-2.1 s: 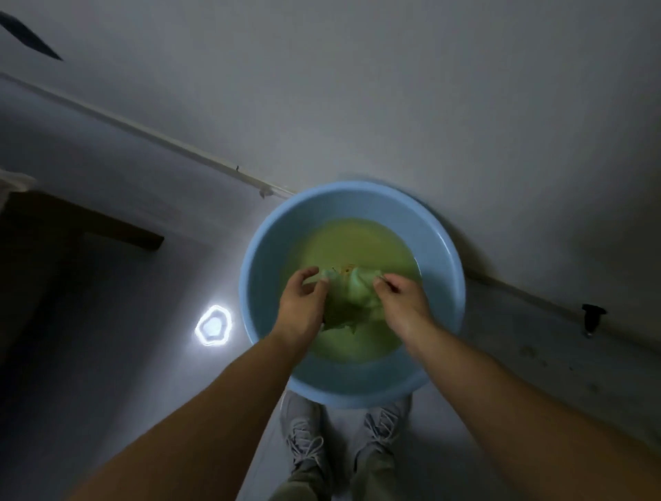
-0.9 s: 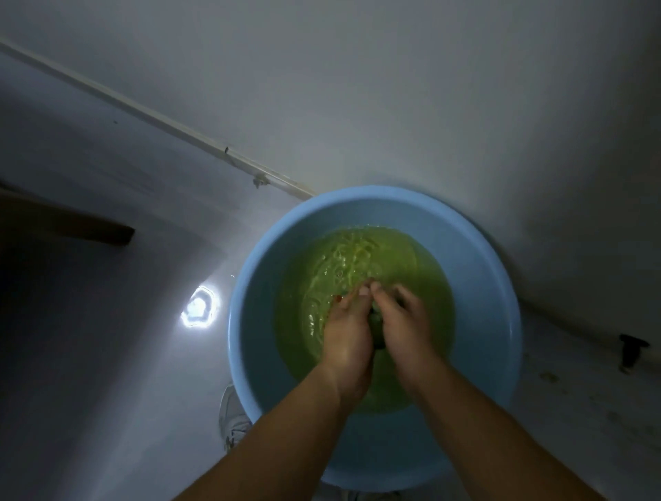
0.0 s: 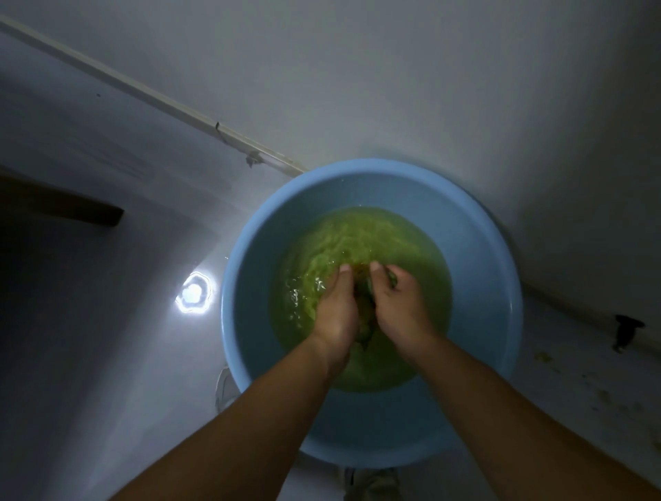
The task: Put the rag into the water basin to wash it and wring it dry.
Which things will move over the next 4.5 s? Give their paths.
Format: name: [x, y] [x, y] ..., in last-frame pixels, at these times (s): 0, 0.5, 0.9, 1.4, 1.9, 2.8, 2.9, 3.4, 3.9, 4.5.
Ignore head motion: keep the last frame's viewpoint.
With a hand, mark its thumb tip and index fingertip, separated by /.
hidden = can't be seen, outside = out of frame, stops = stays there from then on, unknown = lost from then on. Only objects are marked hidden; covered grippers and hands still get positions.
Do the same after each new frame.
green and pink rag: [364, 297] [373, 295] [352, 287] [363, 297] [375, 313] [372, 291] [372, 288] [371, 278] [365, 304] hidden
left hand: [353, 258]/[366, 268] [364, 273]/[381, 286] [347, 274]/[336, 259] [359, 267]/[362, 280] [364, 262]/[384, 268] [361, 274]/[385, 281] [364, 269]/[383, 278] [356, 273]/[336, 271] [358, 264]/[357, 260] [368, 262]/[370, 257]
right hand: [373, 260]/[360, 277] [381, 261]/[366, 266] [375, 266]/[379, 259] [366, 278]/[357, 284] [371, 273]/[348, 270] [372, 272]/[352, 285] [375, 270]/[358, 281] [371, 281]/[385, 255] [363, 276]/[348, 279] [372, 270]/[350, 275]

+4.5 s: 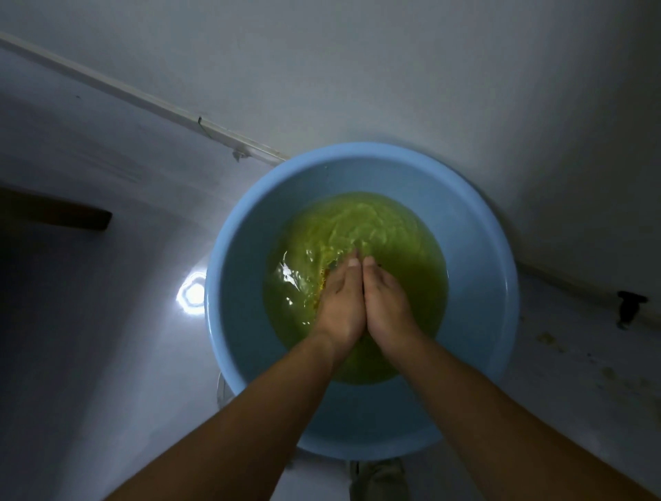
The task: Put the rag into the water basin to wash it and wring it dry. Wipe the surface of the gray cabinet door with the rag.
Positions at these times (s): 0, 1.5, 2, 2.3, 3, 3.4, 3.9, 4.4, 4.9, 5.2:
green and pink rag: hidden hidden [375, 345] [649, 491] hidden hidden hidden hidden hidden hidden
left hand: [356, 251]/[360, 245] [375, 290]/[414, 306] [378, 278]/[405, 297] outside unknown
right hand: [362, 258]/[339, 264] [380, 283]/[349, 303] [389, 275]/[357, 283] outside unknown

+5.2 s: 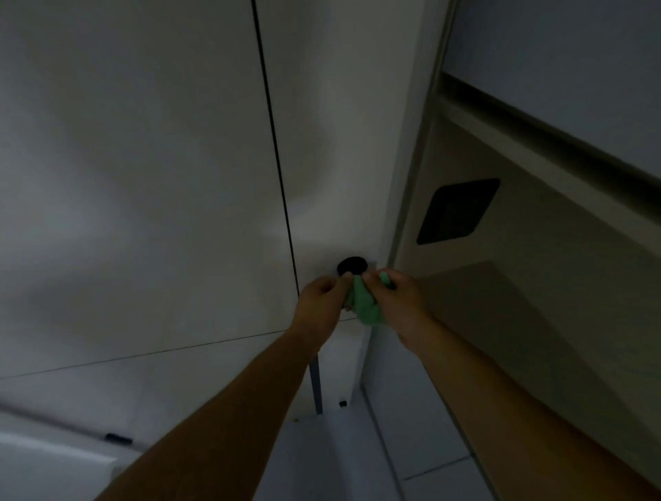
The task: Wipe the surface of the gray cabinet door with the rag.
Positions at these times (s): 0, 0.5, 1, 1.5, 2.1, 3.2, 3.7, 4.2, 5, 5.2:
green and pink rag: [368, 299] [408, 434] outside hidden hidden hidden hidden hidden hidden hidden
gray door with black handle: [212, 212] [159, 263] outside hidden hidden hidden hidden hidden hidden hidden
left hand: [348, 273]/[345, 299] [368, 415]/[343, 478] outside unknown
right hand: [364, 273]/[363, 283] [411, 407]/[423, 380] outside unknown

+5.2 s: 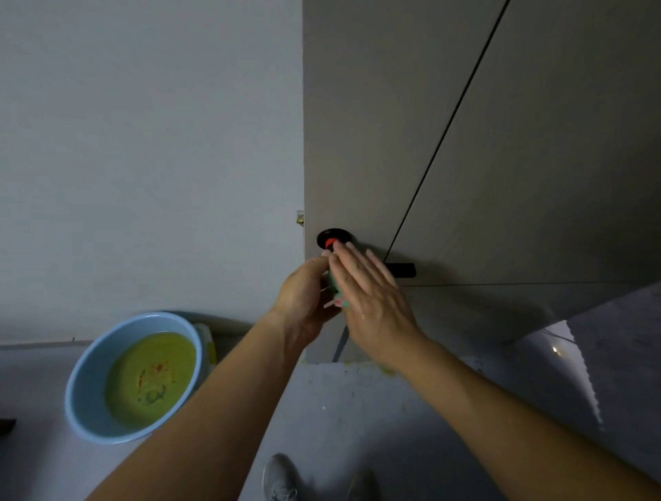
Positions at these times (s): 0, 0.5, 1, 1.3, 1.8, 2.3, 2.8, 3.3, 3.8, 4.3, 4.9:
green and pink rag: [337, 288] [394, 274] [345, 277] [346, 272] [395, 267] [444, 256] [597, 68] hidden hidden hidden hidden
gray door with black handle: [475, 170] [488, 173] [468, 170] [475, 161] [497, 146] hidden hidden hidden hidden hidden hidden
left hand: [332, 255]/[347, 260] [327, 250]/[340, 261] [331, 250]/[339, 269] [330, 253]/[338, 271] [328, 244]/[336, 253] [327, 233]/[319, 239] outside/[554, 14] unknown
right hand: [346, 292]/[335, 253] [416, 261]/[402, 262] [345, 272]/[330, 265] [352, 266]/[340, 260] [397, 259]/[389, 259] [447, 243]/[451, 240] [602, 57]/[634, 7] unknown

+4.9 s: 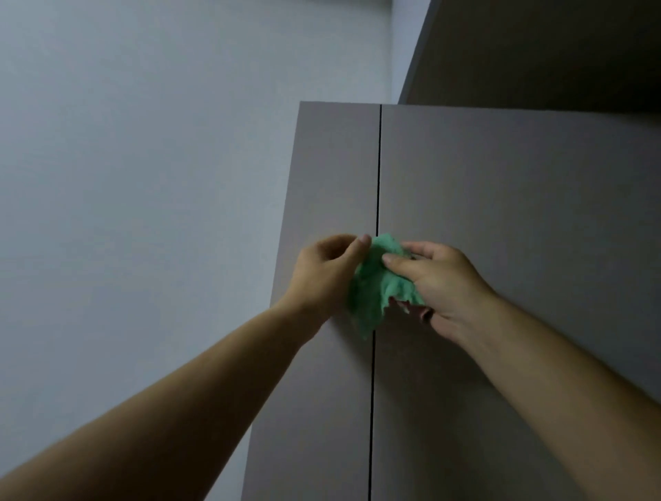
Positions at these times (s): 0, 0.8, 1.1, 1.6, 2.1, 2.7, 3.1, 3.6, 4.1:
green and pink rag: [380, 281] [330, 157] [328, 114] [303, 146] [330, 157] [379, 129] [390, 141] [419, 145] [476, 117]
left hand: [365, 239]/[371, 250] [347, 260]/[338, 222] [355, 271]/[340, 223] [351, 276]/[335, 229] [354, 278]/[341, 233] [366, 276]/[353, 228] [382, 264]/[373, 225] [425, 264]/[414, 219] [447, 261]/[428, 233]
right hand: [382, 258]/[387, 248] [314, 164]/[318, 144] [314, 133]/[317, 102] [299, 169]/[289, 137] [330, 177]/[321, 144] [365, 150]/[369, 118] [377, 164]/[379, 129] [414, 163]/[410, 131] [461, 133]/[468, 105]

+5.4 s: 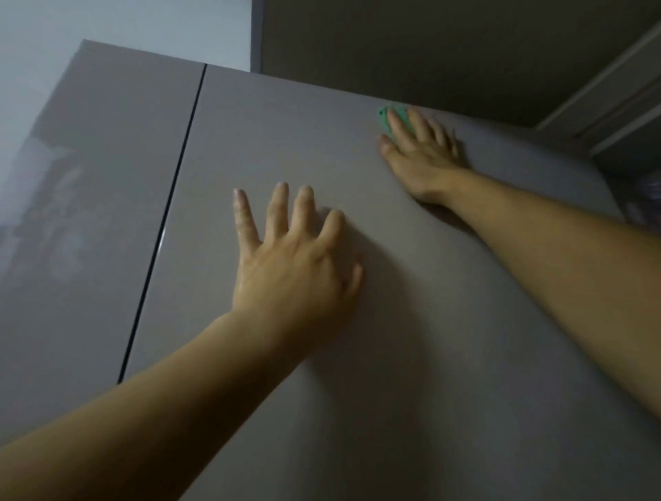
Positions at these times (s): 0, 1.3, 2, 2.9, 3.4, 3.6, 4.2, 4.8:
green and pink rag: [400, 120] [503, 146] [561, 170] [574, 227] [529, 195] [530, 212] [470, 176] [410, 202]
left hand: [363, 258]/[336, 212] [546, 282]/[490, 238] [572, 277]/[514, 239] [566, 279]/[510, 239] [529, 322]/[498, 275] [526, 320]/[500, 273] [460, 324]/[421, 257] [444, 313]/[391, 250]
right hand: [381, 141]/[389, 111] [496, 168]/[492, 136] [549, 190]/[549, 159] [577, 260]/[551, 213] [522, 223]/[515, 185] [531, 245]/[510, 201] [467, 202]/[458, 166] [407, 242]/[389, 191]

